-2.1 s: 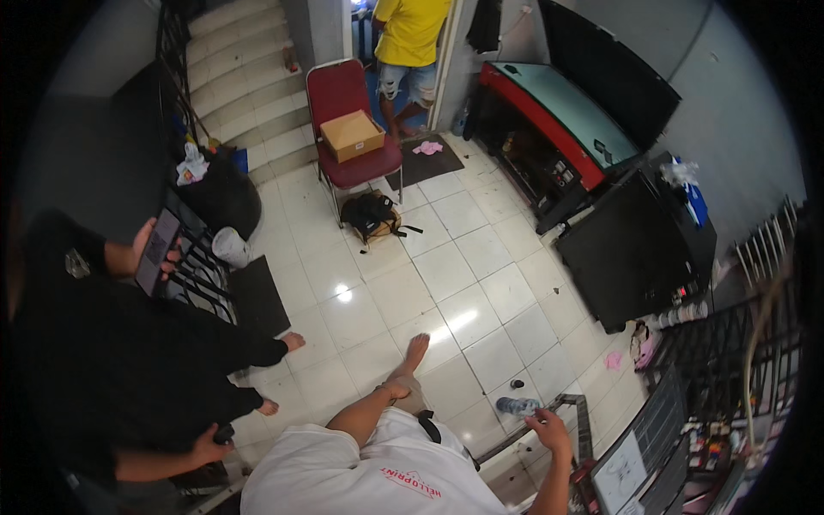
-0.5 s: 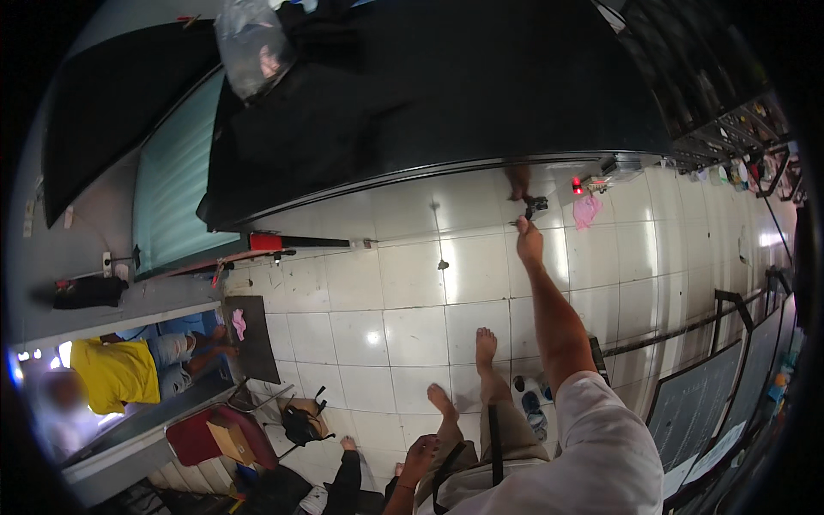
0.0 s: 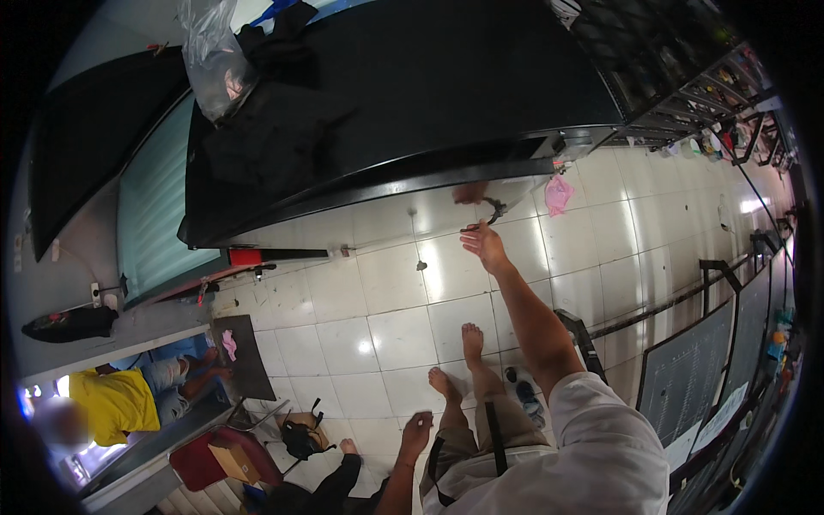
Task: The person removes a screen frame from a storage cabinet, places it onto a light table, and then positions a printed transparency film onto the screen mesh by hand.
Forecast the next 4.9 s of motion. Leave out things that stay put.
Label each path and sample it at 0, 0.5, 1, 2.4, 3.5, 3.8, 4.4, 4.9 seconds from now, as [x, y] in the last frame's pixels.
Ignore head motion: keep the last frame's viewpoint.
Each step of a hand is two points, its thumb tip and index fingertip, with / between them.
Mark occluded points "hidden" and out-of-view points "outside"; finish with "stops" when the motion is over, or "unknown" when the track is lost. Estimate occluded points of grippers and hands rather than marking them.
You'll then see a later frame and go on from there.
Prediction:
black cabinet door: [393, 210] [393, 214] [396, 235] [284, 322] [285, 334] stops
screen frame with green-coated mesh: hidden hidden hidden hidden [399, 167] [397, 172] [402, 209] [419, 277]
left hand: [428, 415]/[429, 414] [481, 262]/[469, 241] [491, 288]/[477, 260] [289, 413]/[284, 410] [338, 447]/[336, 445] [295, 455]/[299, 451] [248, 454]/[254, 440] [246, 448]/[251, 434]
right hand: [480, 220]/[465, 228] [550, 170]/[539, 169] [556, 220]/[542, 224] [421, 230]/[423, 233] [415, 171]/[414, 175] [416, 185]/[415, 189] [442, 278]/[443, 272] [467, 371]/[468, 367]

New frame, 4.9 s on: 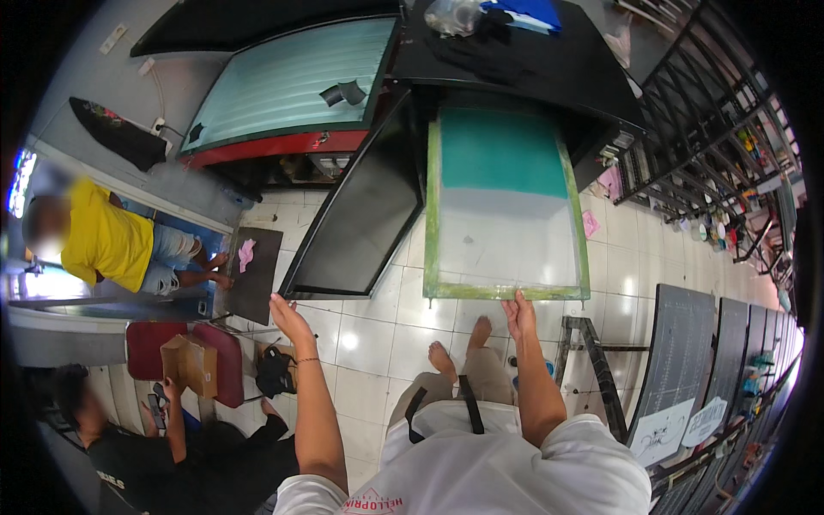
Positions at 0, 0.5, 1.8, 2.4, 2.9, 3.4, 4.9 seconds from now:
black cabinet door: [360, 212] [369, 216] [499, 178] [498, 148] [503, 144] [497, 150] hidden
screen frame with green-coated mesh: [505, 200] [533, 277] [568, 343] [580, 321] [581, 318] [603, 313] [495, 224]
left hand: [272, 297]/[279, 292] [300, 299]/[309, 299] [528, 150]/[510, 150] [510, 101]/[508, 112] [514, 99]/[518, 105] [498, 150]/[500, 153] [306, 225]/[328, 231]
right hand: [517, 290]/[515, 293] [574, 377]/[573, 374] [592, 369]/[604, 368] [607, 349]/[618, 348] [614, 345]/[627, 342] [655, 343]/[663, 347] [702, 261]/[685, 255]

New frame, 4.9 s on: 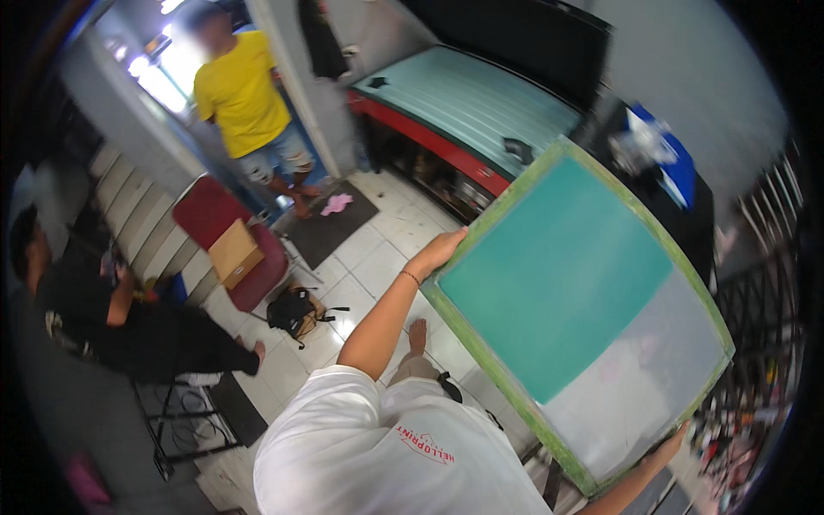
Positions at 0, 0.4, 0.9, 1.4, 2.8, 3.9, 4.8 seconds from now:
screen frame with green-coated mesh: [592, 315] [471, 174] [428, 127] [454, 94] [473, 93] [478, 96] [480, 95]
left hand: [464, 229]/[467, 244] [350, 173]/[357, 185] [331, 137]/[335, 145] [373, 89]/[372, 96] [408, 85]/[407, 88] [427, 112]/[432, 110] [468, 128]/[468, 142]
right hand: [689, 421]/[678, 415] [638, 222]/[634, 229] [570, 139]/[572, 146] [555, 132]/[557, 144] [545, 137]/[549, 147] [520, 164]/[526, 161] [524, 164]/[522, 159]

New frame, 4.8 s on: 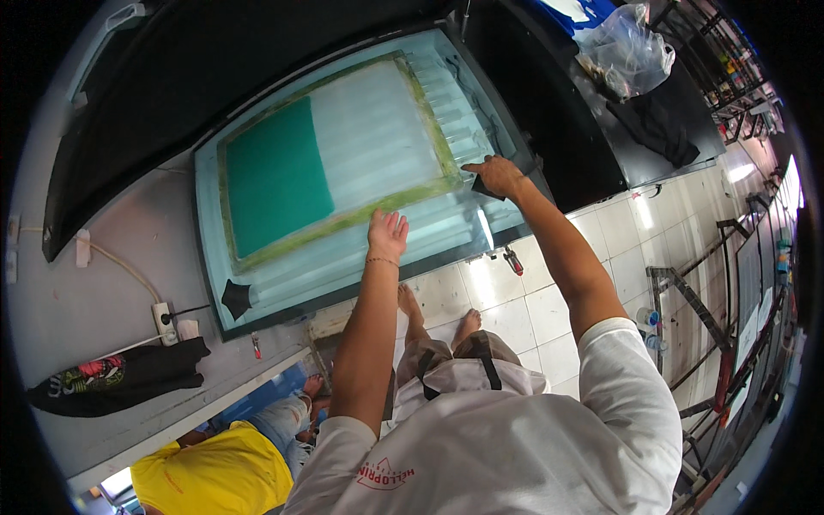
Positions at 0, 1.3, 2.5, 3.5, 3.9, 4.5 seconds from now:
screen frame with green-coated mesh: [328, 152] [339, 157] [774, 341] stops
folded black fabric piece: [487, 184] [498, 172] stops
left hand: [376, 207]/[389, 213] [250, 260]/[247, 261] [474, 280]/[473, 281] [420, 301]/[417, 304] [425, 298]/[420, 299] [506, 320]/[495, 314]
right hand: [487, 173]/[471, 164] [504, 184]/[503, 163] [560, 350]/[558, 347] [532, 317]/[531, 316] [530, 339]/[528, 339] [559, 387]/[557, 385]

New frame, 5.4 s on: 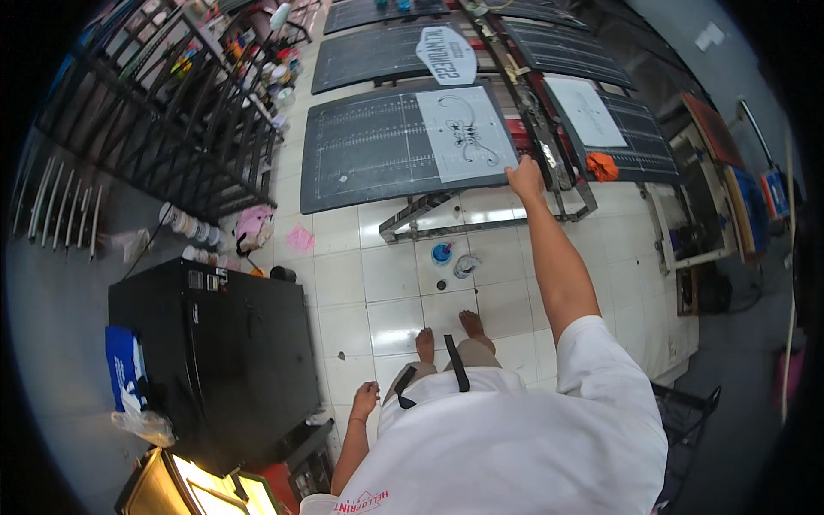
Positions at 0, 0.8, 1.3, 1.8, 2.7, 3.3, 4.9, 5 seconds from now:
transparency film with butterfly design: [466, 133] [466, 133] [466, 133] [466, 133] [465, 130] [462, 132] [374, 250] [362, 279]
left hand: [377, 383]/[378, 384] [425, 335]/[421, 333] [436, 337]/[430, 337] [440, 315]/[435, 313] [441, 326]/[439, 326] [425, 187]/[422, 185] [356, 317]/[335, 317] [358, 345]/[345, 343]
right hand: [508, 169]/[524, 163] [503, 174]/[524, 162] [510, 169]/[521, 164] [510, 166]/[519, 162] [498, 154]/[513, 142] [505, 150]/[517, 147] [401, 282]/[398, 278] [394, 311]/[390, 307]

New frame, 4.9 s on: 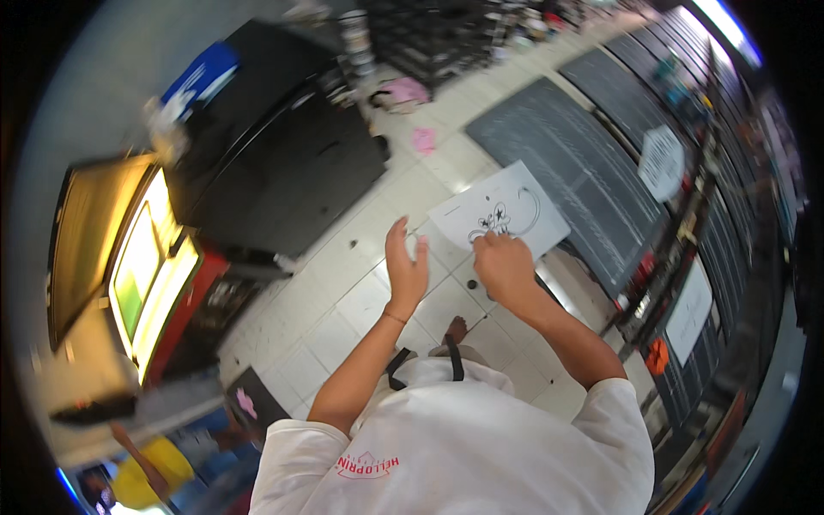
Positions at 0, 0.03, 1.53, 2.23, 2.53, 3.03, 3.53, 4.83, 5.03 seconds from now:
transparency film with butterfly design: [502, 216] [476, 221] [130, 282] [121, 287] [138, 283] stops
left hand: [425, 238]/[409, 219] [398, 255]/[390, 243] [119, 308]/[122, 303] [114, 314]/[108, 304] [138, 314]/[135, 312] [141, 313]/[138, 308] [136, 312]/[132, 308] [136, 302]/[131, 296] [137, 303]/[131, 297]
right hand: [482, 256]/[483, 251] [453, 266]/[455, 261] [115, 290]/[117, 285] [130, 299]/[132, 298] [145, 291]/[149, 289] stops

